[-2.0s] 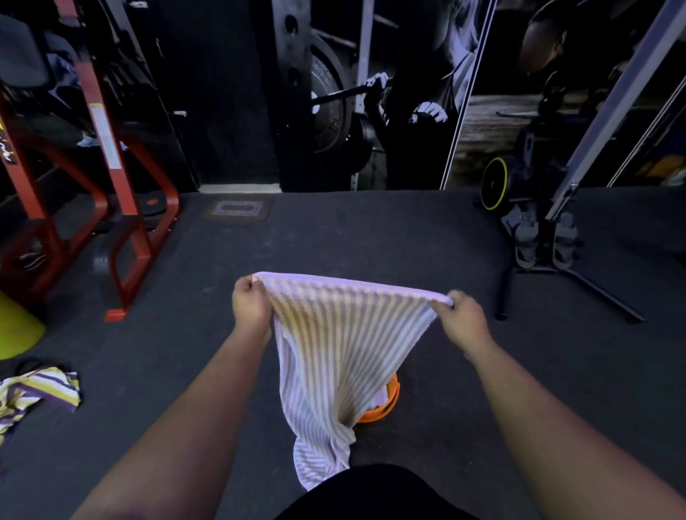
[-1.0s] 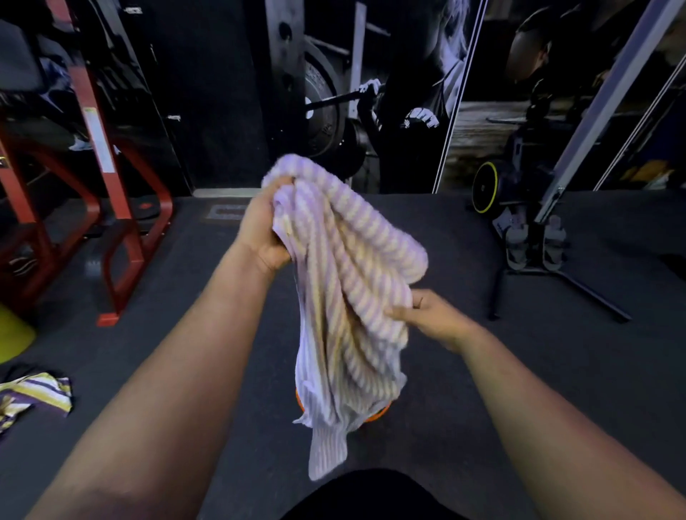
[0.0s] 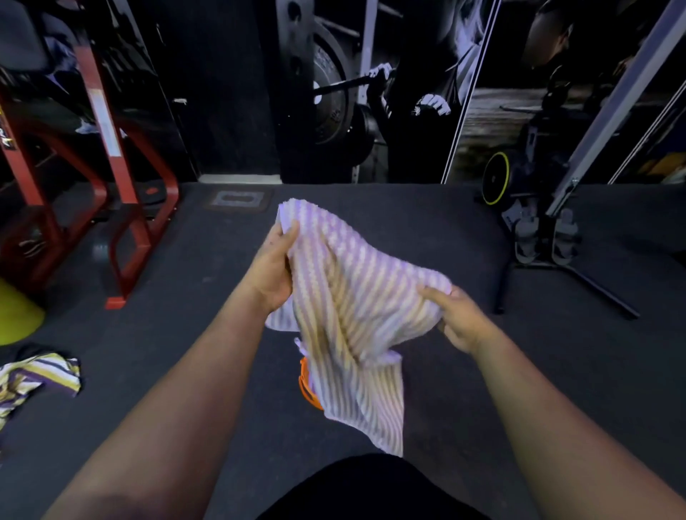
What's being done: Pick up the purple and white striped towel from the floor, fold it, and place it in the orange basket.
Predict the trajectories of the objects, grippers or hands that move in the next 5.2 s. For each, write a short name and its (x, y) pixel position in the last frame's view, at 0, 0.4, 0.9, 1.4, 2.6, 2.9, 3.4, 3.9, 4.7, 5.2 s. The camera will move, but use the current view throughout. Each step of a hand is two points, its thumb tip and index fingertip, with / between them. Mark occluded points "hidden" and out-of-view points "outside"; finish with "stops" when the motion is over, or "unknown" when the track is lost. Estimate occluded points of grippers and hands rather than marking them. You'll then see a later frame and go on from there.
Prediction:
purple and white striped towel: (354, 306) (358, 306) (351, 312) (363, 302) (356, 316) (360, 305) (366, 293) (366, 315) (364, 318) (369, 280)
left hand: (311, 236)/(320, 236) (297, 235)/(307, 237) (289, 251)/(288, 257) (294, 244)/(290, 255) (278, 251)/(277, 246) (286, 232)/(286, 239) (307, 273)/(300, 263) (302, 266)/(304, 265) (284, 245)/(265, 243) (290, 244)/(262, 211)
right hand: (413, 293)/(408, 291) (403, 300)/(400, 293) (415, 273)/(410, 269) (433, 251)/(434, 251) (443, 269)/(445, 265) (453, 253)/(462, 252) (448, 243)/(451, 233) (455, 252)/(449, 251) (435, 265)/(450, 252) (449, 251)/(467, 229)

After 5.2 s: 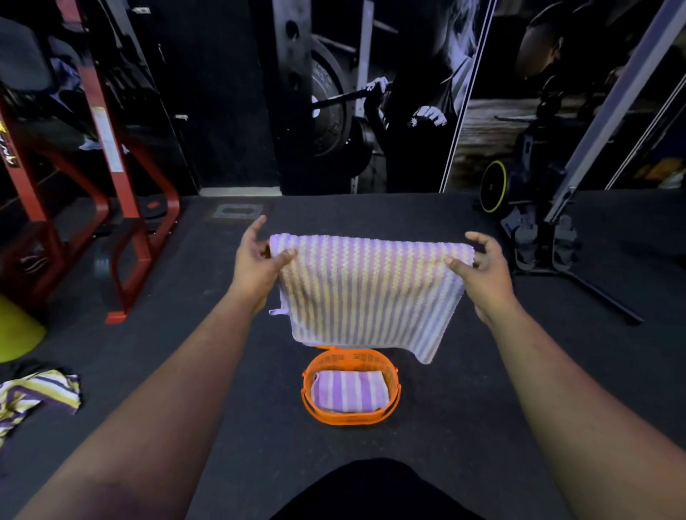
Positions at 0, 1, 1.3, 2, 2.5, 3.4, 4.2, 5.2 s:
purple and white striped towel: (371, 292) (351, 272) (332, 283) (332, 306) (364, 288) (351, 361) (351, 391) (363, 385)
left hand: (291, 257)/(263, 224) (266, 233)/(270, 237) (263, 257)/(266, 260) (268, 264)/(253, 263) (326, 304)/(319, 270) (326, 366)/(318, 357) (346, 391)/(336, 379) (347, 381)/(337, 368)
right hand: (449, 261)/(467, 239) (437, 253)/(447, 241) (402, 275)/(405, 269) (401, 288)/(410, 266) (405, 303)/(409, 272) (379, 367)/(384, 355) (357, 392)/(366, 378) (361, 384)/(372, 375)

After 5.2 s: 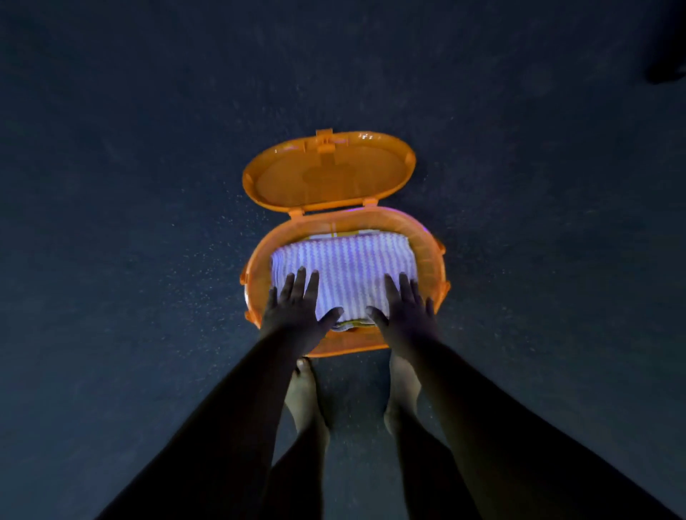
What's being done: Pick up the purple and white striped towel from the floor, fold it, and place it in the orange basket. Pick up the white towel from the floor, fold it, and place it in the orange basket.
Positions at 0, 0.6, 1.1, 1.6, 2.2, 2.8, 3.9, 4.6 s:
left hand: (337, 306)/(311, 268) outside unknown
right hand: (370, 307)/(390, 273) outside unknown

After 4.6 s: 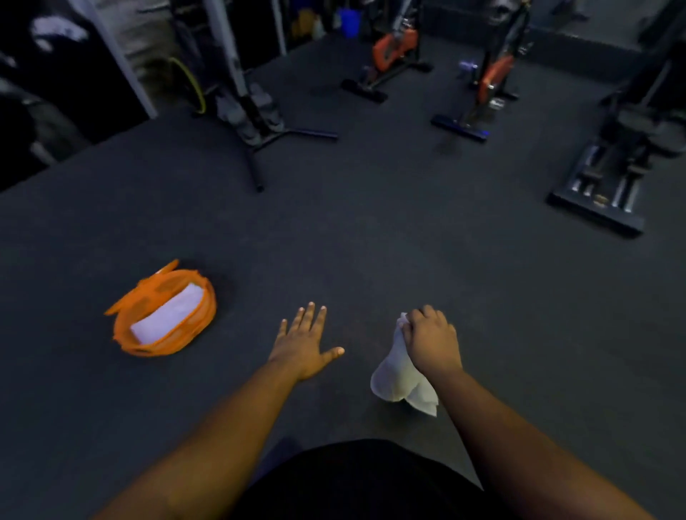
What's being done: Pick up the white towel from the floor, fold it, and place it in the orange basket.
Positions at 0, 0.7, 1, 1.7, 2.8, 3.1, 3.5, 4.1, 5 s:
white towel: (403, 375) (207, 358) (136, 350) (84, 317) (37, 303) (26, 304) (53, 302) (88, 290) (59, 300)
left hand: (342, 347)/(320, 304) (83, 414)/(40, 385) (19, 409)/outside outside/(13, 280) outside outside outside outside outside
right hand: (405, 322)/(412, 327) (170, 320)/(177, 320) (87, 295)/(94, 297) outside (24, 227)/(48, 220) (72, 250)/(79, 241) (73, 212)/(81, 213) (26, 224)/(5, 218) outside

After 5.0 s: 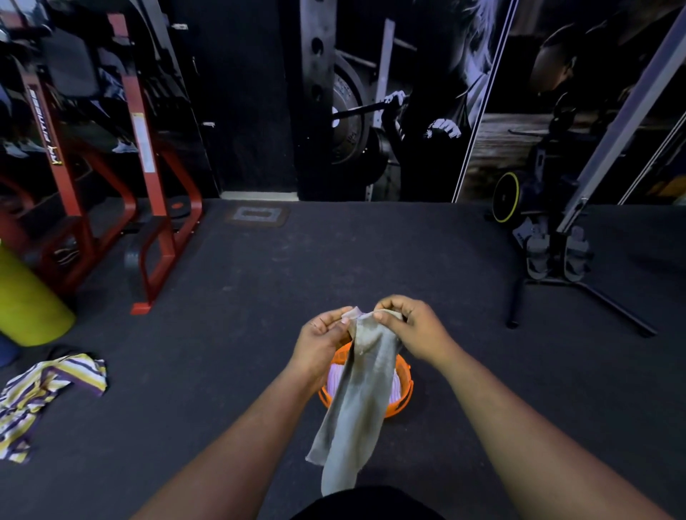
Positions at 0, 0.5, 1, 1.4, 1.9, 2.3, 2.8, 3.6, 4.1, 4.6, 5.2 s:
white towel: (358, 399) (365, 397) (358, 361) (357, 338) (373, 326) (374, 301) (382, 344) (364, 329) (376, 331) (366, 323) (370, 335)
left hand: (351, 317)/(356, 310) (362, 321)/(353, 302) (312, 302)/(310, 288) (303, 278)/(301, 264) (361, 288)/(357, 284) (345, 256)/(360, 266) (349, 315)/(352, 313) (325, 281)/(330, 283) (328, 278)/(331, 272) (335, 273)/(336, 269) (341, 286)/(333, 266)
right hand: (376, 315)/(376, 318) (367, 312)/(375, 313) (394, 346)/(411, 346) (413, 299)/(422, 288) (403, 289)/(413, 262) (385, 287)/(382, 289) (402, 289)/(399, 287) (426, 266)/(419, 270) (407, 283)/(409, 282) (421, 276)/(432, 266) (435, 280)/(439, 268)

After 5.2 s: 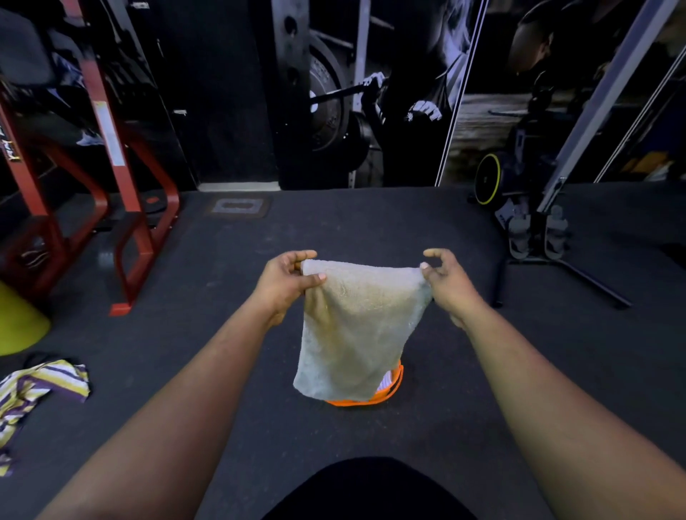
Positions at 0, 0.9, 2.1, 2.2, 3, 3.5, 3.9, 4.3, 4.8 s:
white towel: (357, 327) (356, 326) (306, 345) (312, 338) (365, 327) (355, 358) (356, 364) (353, 374) (354, 375)
left hand: (325, 278)/(315, 258) (301, 265)/(296, 269) (265, 325)/(259, 294) (274, 329)/(275, 297) (334, 328)/(339, 327) (337, 408)/(340, 405) (345, 374)/(341, 363) (350, 374)/(340, 363) (351, 375)/(342, 362)
right hand: (421, 267)/(424, 255) (414, 262)/(420, 259) (355, 327)/(359, 298) (362, 331)/(364, 295) (390, 322)/(381, 316) (380, 366)/(370, 361) (368, 371)/(369, 361) (357, 374)/(362, 361) (358, 375)/(364, 362)

